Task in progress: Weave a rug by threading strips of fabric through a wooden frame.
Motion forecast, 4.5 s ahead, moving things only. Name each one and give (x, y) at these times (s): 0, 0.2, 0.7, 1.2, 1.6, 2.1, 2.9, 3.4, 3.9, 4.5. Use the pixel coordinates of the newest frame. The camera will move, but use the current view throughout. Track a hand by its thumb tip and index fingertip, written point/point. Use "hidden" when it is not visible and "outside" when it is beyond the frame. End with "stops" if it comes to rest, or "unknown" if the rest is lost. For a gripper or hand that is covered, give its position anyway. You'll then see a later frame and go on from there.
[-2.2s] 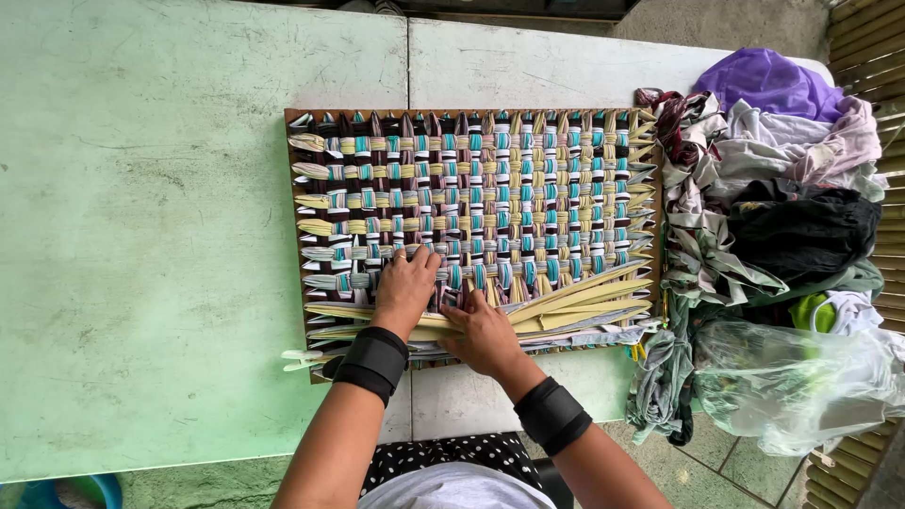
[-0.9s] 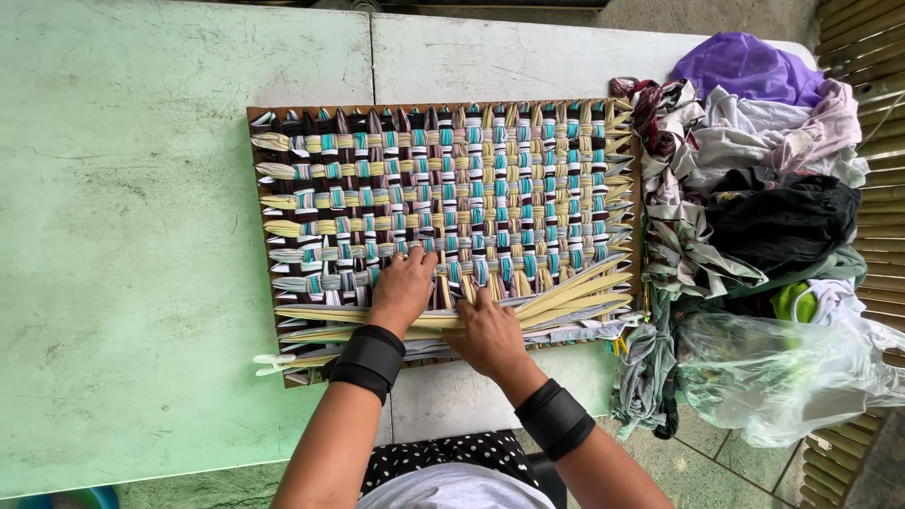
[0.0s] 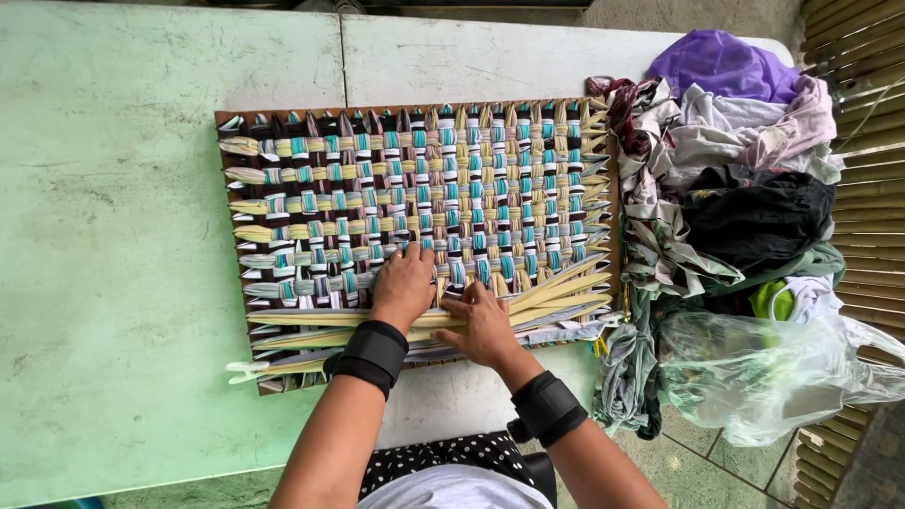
left hand: (433, 286)/(424, 262) (432, 283)/(423, 262) (455, 289)/(453, 258) (458, 270)/(452, 260) (462, 278)/(455, 261) (490, 283)/(481, 255) (503, 281)/(486, 250) (512, 279)/(505, 250) (515, 277)/(506, 251) (532, 269)/(538, 254)
right hand: (434, 335)/(446, 304) (444, 344)/(452, 304) (443, 340)/(467, 287) (464, 336)/(470, 299) (479, 343)/(503, 283) (499, 316)/(521, 280) (496, 325)/(526, 277) (514, 320)/(526, 292) (526, 322)/(551, 280) (528, 309)/(547, 274)

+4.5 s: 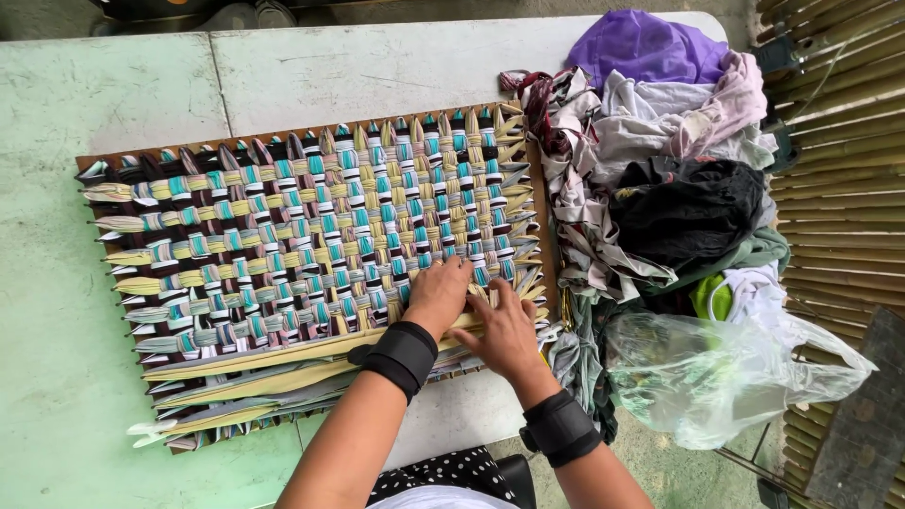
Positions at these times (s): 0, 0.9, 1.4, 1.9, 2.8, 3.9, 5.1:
yellow and grey fabric strip bundle: (348, 342) (348, 342) (348, 342) (348, 342) (348, 342) (259, 372) (243, 394)
left hand: (460, 288)/(465, 272) (461, 290)/(464, 268) (472, 287)/(469, 269) (475, 276)/(471, 266) (309, 349)/(304, 330) (140, 372)/(127, 371) (127, 386)/(120, 384)
right hand: (452, 334)/(470, 295) (462, 330)/(483, 316) (469, 324)/(489, 291) (471, 331)/(500, 305) (414, 354)/(410, 314) (182, 426)/(140, 380) (125, 417)/(153, 395)

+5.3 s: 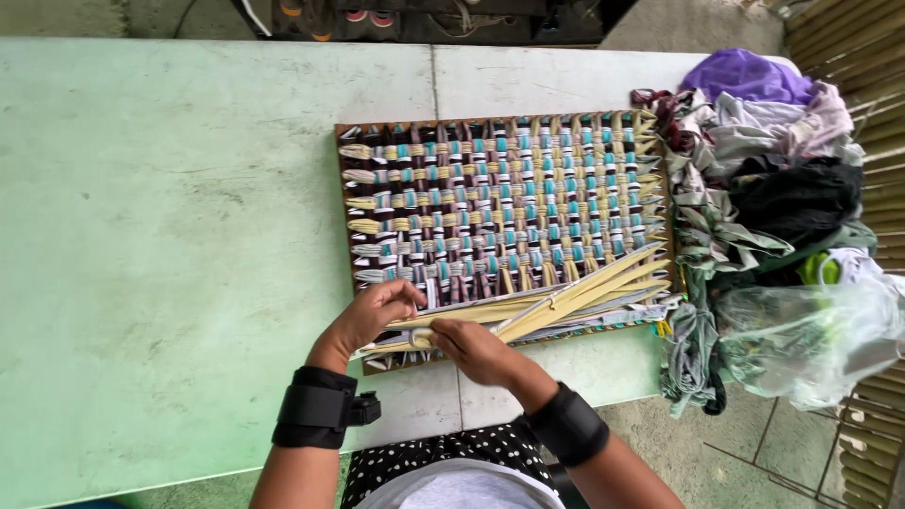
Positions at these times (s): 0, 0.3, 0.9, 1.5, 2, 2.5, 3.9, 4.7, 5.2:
yellow and grey fabric strip bundle: (546, 307) (622, 322) (661, 280) (660, 291) (661, 281) (663, 280) (654, 292) (658, 266) (622, 249)
left hand: (411, 308)/(421, 305) (548, 318)/(591, 284) (630, 334)/(626, 327) (642, 272)/(634, 262) (640, 258)/(629, 263) (624, 256)/(619, 261) (639, 264)/(635, 267) (607, 252)/(599, 259) (555, 234)/(557, 235)
right hand: (432, 337)/(437, 341) (515, 393)/(506, 399) (683, 232)/(670, 239) (660, 249)/(649, 257) (663, 259)/(653, 267) (656, 253)/(655, 246) (638, 269)/(637, 270) (672, 281)/(670, 277) (656, 250)/(653, 236)

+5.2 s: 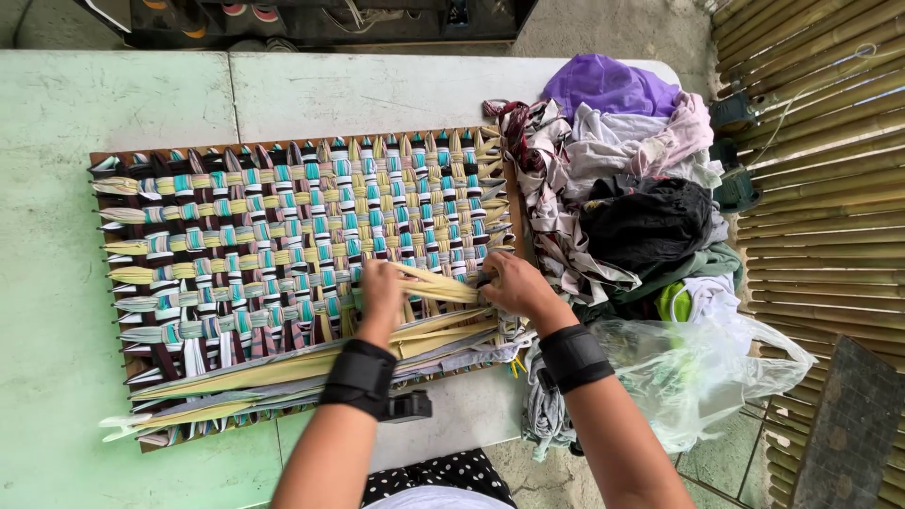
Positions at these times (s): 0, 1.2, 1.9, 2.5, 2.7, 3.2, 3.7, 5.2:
yellow and grey fabric strip bundle: (441, 288) (370, 293) (378, 296) (379, 297) (380, 297) (379, 295) (385, 290) (415, 286)
left hand: (389, 265)/(394, 265) (228, 272)/(224, 284) (241, 278)/(231, 276) (241, 280)/(231, 276) (243, 280)/(231, 273) (232, 274)/(233, 283) (292, 266)/(273, 244) (471, 294)/(471, 298)
right hand: (487, 287)/(490, 269) (513, 299)/(537, 309) (543, 285)/(547, 289) (529, 294)/(538, 281) (531, 299)/(540, 289) (530, 291)/(532, 289) (499, 302)/(500, 297) (489, 298)/(496, 299)

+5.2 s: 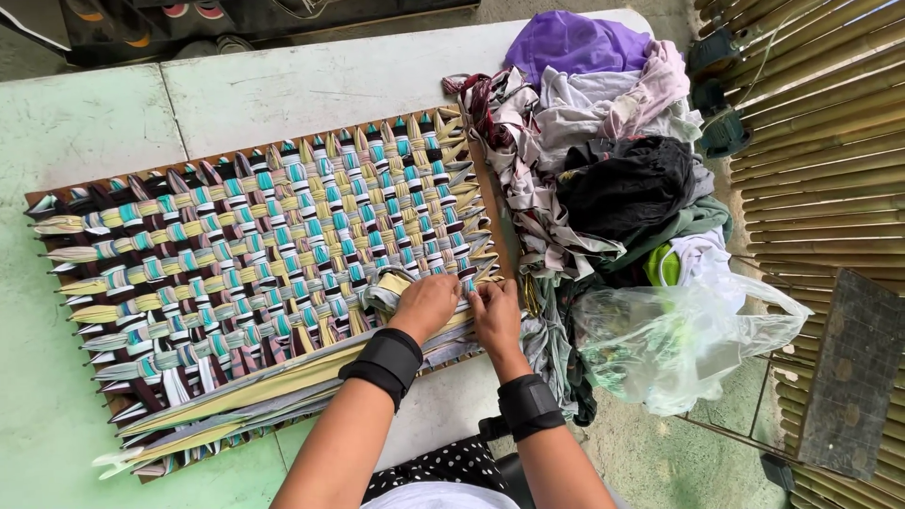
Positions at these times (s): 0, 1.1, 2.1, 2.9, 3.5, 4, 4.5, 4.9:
left hand: (452, 291)/(453, 295) (463, 290)/(448, 296) (444, 288)/(449, 286) (448, 292)/(447, 290) (451, 304)/(444, 289) (413, 298)/(412, 293) (430, 313)/(436, 309) (465, 287)/(462, 289)

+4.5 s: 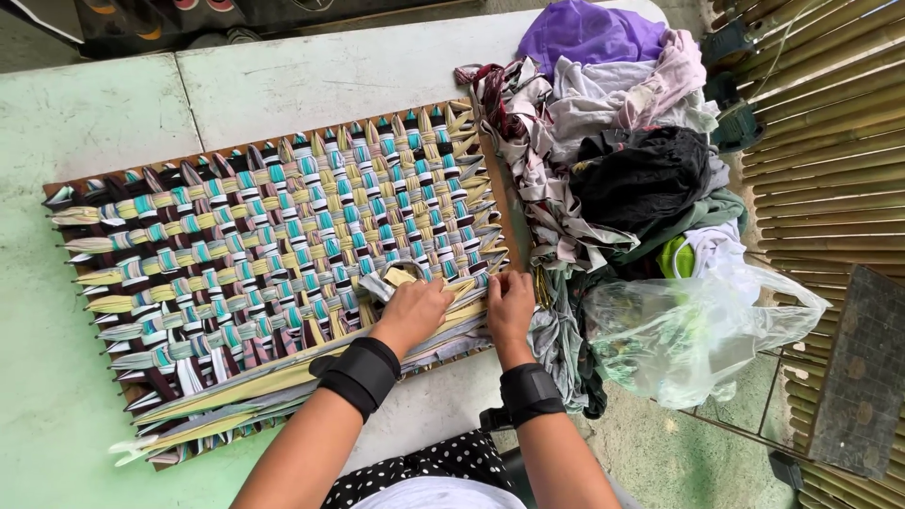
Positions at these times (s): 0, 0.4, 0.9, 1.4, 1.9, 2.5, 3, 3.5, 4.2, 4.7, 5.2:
yellow and grey fabric strip bundle: (393, 284) (399, 286) (403, 287) (401, 287) (401, 286) (400, 285) (392, 284) (374, 300) (323, 333) (313, 340) (299, 345)
left hand: (440, 306)/(446, 302) (476, 280)/(472, 282) (479, 283)/(468, 279) (475, 283)/(465, 285) (475, 283)/(465, 268) (468, 295)/(457, 280) (451, 291)/(438, 284) (294, 300)/(297, 253) (139, 381)/(134, 381) (152, 385)/(144, 390) (148, 393)/(140, 394)
right hand: (491, 276)/(497, 280) (486, 281)/(492, 279) (485, 283)/(489, 283) (481, 285)/(488, 279) (496, 283)/(493, 279) (485, 289)/(495, 284) (485, 281)/(490, 279) (488, 285)/(499, 282) (498, 289)/(509, 284) (361, 333)/(357, 312) (348, 331)/(348, 316)

